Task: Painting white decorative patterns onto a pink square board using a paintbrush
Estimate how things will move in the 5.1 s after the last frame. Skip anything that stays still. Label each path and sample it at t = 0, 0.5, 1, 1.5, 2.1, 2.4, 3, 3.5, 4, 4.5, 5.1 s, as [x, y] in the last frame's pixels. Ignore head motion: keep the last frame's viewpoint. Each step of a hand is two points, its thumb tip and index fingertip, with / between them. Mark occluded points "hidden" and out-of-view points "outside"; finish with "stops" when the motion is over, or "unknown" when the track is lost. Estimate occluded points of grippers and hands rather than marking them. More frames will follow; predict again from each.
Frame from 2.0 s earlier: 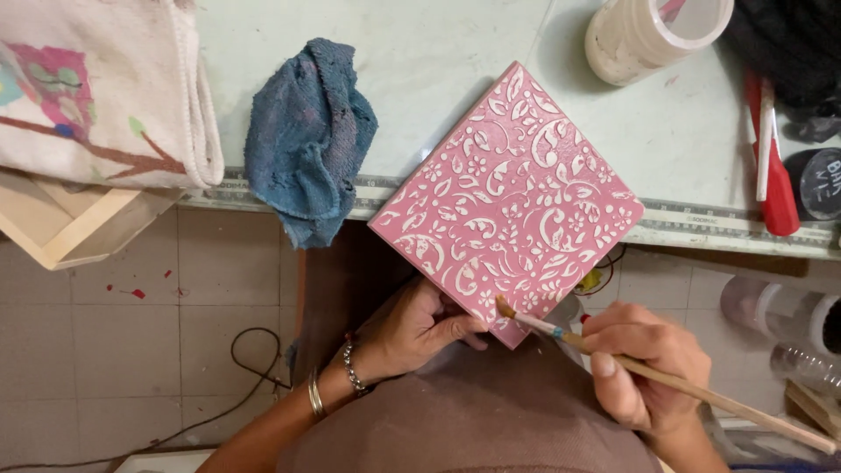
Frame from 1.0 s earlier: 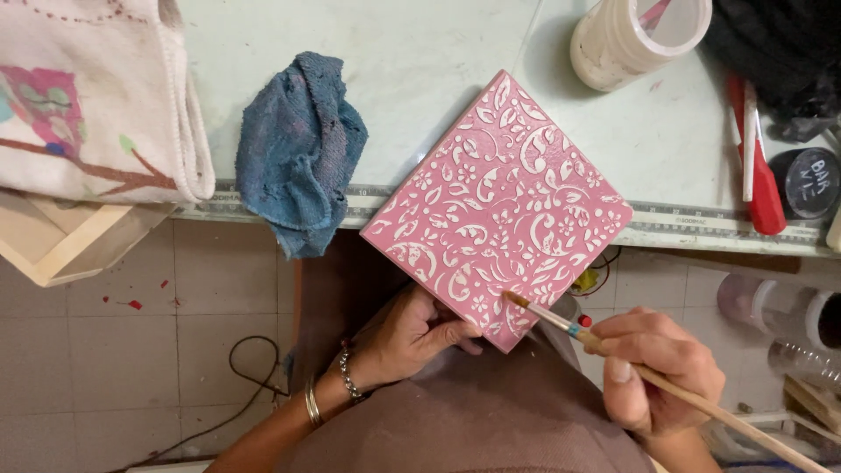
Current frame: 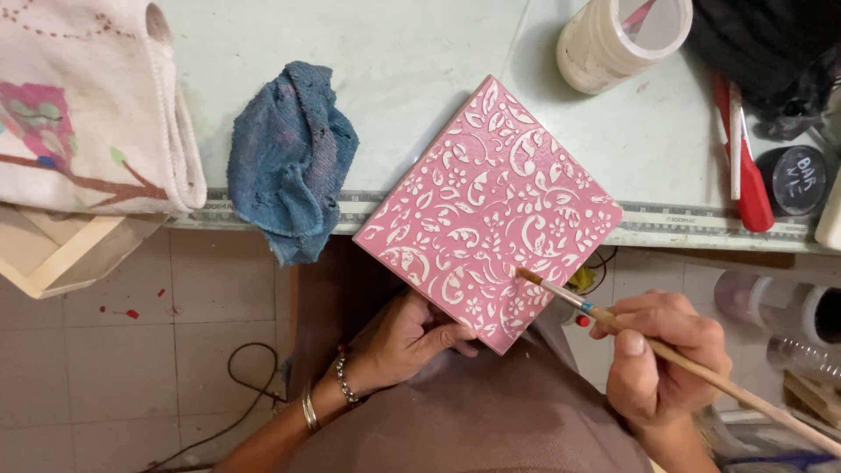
long wooden paintbrush: [681, 360] [684, 364] [682, 352] [688, 355] [710, 347] [708, 350] [716, 326] [705, 322] [698, 330] [735, 320] [746, 285]
left hand: [467, 330]/[463, 301] [466, 330]/[463, 302] [467, 330]/[461, 301] [466, 329]/[465, 304] [466, 329]/[463, 313] [468, 329]/[465, 308] [467, 329]/[465, 314] [465, 329]/[463, 304] [467, 330]/[466, 309] [468, 329]/[463, 327] [469, 328]/[467, 318]
right hand: [627, 330]/[612, 326] [624, 327]/[611, 324] [627, 313]/[629, 306] [634, 319]/[641, 313] [664, 313]/[645, 317] [653, 313]/[639, 309] [667, 293]/[668, 290] [653, 293]/[650, 295] [646, 300]/[643, 297] [689, 282]/[686, 285] [733, 266]/[725, 268]

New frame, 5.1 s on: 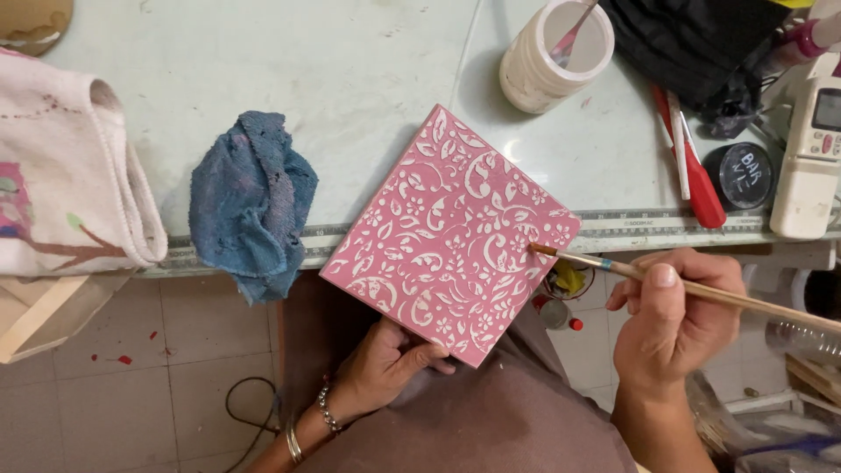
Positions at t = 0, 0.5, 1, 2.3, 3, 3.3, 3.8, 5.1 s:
long wooden paintbrush: [686, 286] [688, 274] [688, 298] [715, 281] [718, 277] [717, 281] [773, 270] [763, 268]
right hand: [671, 270]/[668, 271] [675, 260]/[668, 264] [669, 283]/[669, 283] [683, 259]/[679, 258] [681, 251]/[676, 249] [675, 254]/[671, 252] [742, 247]/[741, 244] [736, 255]/[724, 243]

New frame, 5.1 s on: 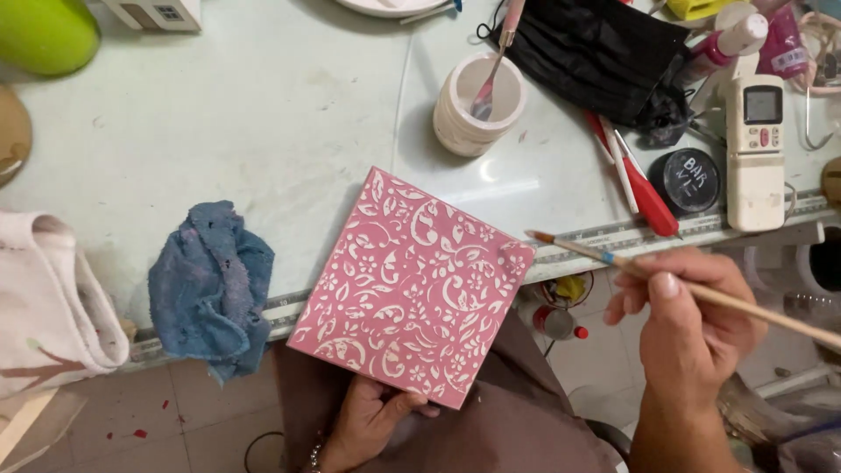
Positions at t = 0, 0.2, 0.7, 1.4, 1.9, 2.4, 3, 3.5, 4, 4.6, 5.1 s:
long wooden paintbrush: [686, 286] [669, 328] [658, 324] [645, 311] [656, 315] [661, 338] [657, 330] [668, 366] [638, 353] [655, 325] [652, 317]
right hand: [660, 277]/[649, 266] [632, 315]/[625, 308] [620, 312]/[616, 308] [607, 302]/[602, 299] [624, 311]/[618, 307] [624, 330]/[623, 323] [618, 319]/[615, 315] [620, 337]/[613, 331] [603, 325]/[599, 319] [620, 307]/[621, 301] [619, 301]/[618, 295]

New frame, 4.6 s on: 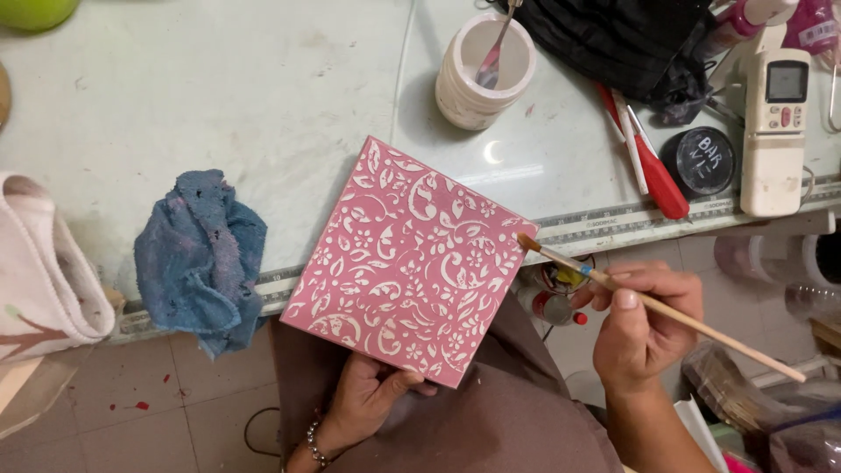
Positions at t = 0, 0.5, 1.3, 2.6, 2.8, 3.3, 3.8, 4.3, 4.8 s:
long wooden paintbrush: [661, 307] [658, 299] [668, 311] [657, 344] [620, 343] [633, 353] [628, 367] [609, 377] [635, 375]
right hand: [626, 288]/[627, 283] [625, 282]/[624, 277] [631, 294]/[630, 294] [613, 321]/[608, 316] [580, 335]/[577, 332] [581, 338]/[581, 331] [582, 352]/[576, 344] [562, 364]/[551, 358] [585, 359]/[580, 348]

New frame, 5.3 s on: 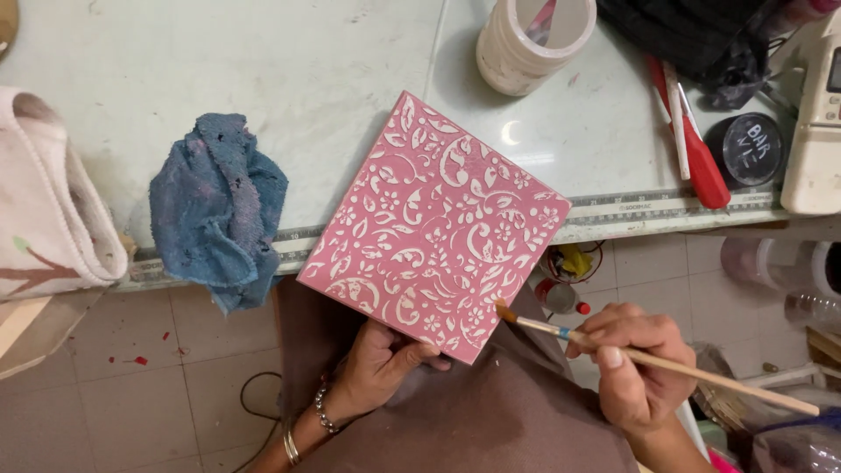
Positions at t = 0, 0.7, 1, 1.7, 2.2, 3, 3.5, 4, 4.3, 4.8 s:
long wooden paintbrush: [657, 361] [680, 350] [694, 330] [691, 298] [665, 282] [682, 267] [658, 257] [669, 272] [670, 270] [667, 260]
right hand: [609, 347]/[601, 339] [628, 332]/[627, 324] [659, 310]/[660, 298] [657, 281]/[657, 277] [644, 273]/[642, 271] [661, 257]/[664, 255] [638, 245]/[636, 242] [625, 252]/[627, 244] [621, 244]/[625, 246] [629, 243]/[631, 245]

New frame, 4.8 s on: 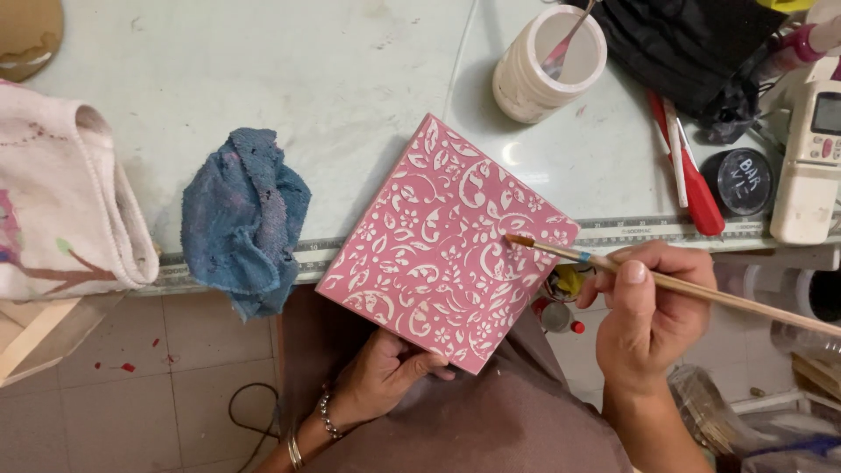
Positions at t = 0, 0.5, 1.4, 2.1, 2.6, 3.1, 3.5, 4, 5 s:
long wooden paintbrush: [673, 284] [648, 264] [622, 262] [597, 254] [615, 335] [614, 367] [609, 355] [605, 383] [598, 405]
left hand: [441, 358]/[441, 355] [440, 359]/[440, 356] [442, 357]/[440, 345] [441, 362]/[438, 331] [439, 361]/[442, 334] [440, 364]/[438, 332] [438, 364]/[439, 333] [437, 366]/[441, 326] [435, 362]/[440, 348]
right hand: [638, 267]/[638, 268] [621, 253]/[612, 254] [592, 249]/[589, 251] [568, 244]/[568, 242] [589, 331]/[581, 327] [585, 356]/[588, 349] [587, 347]/[591, 338] [562, 369]/[566, 358] [553, 388]/[555, 380]

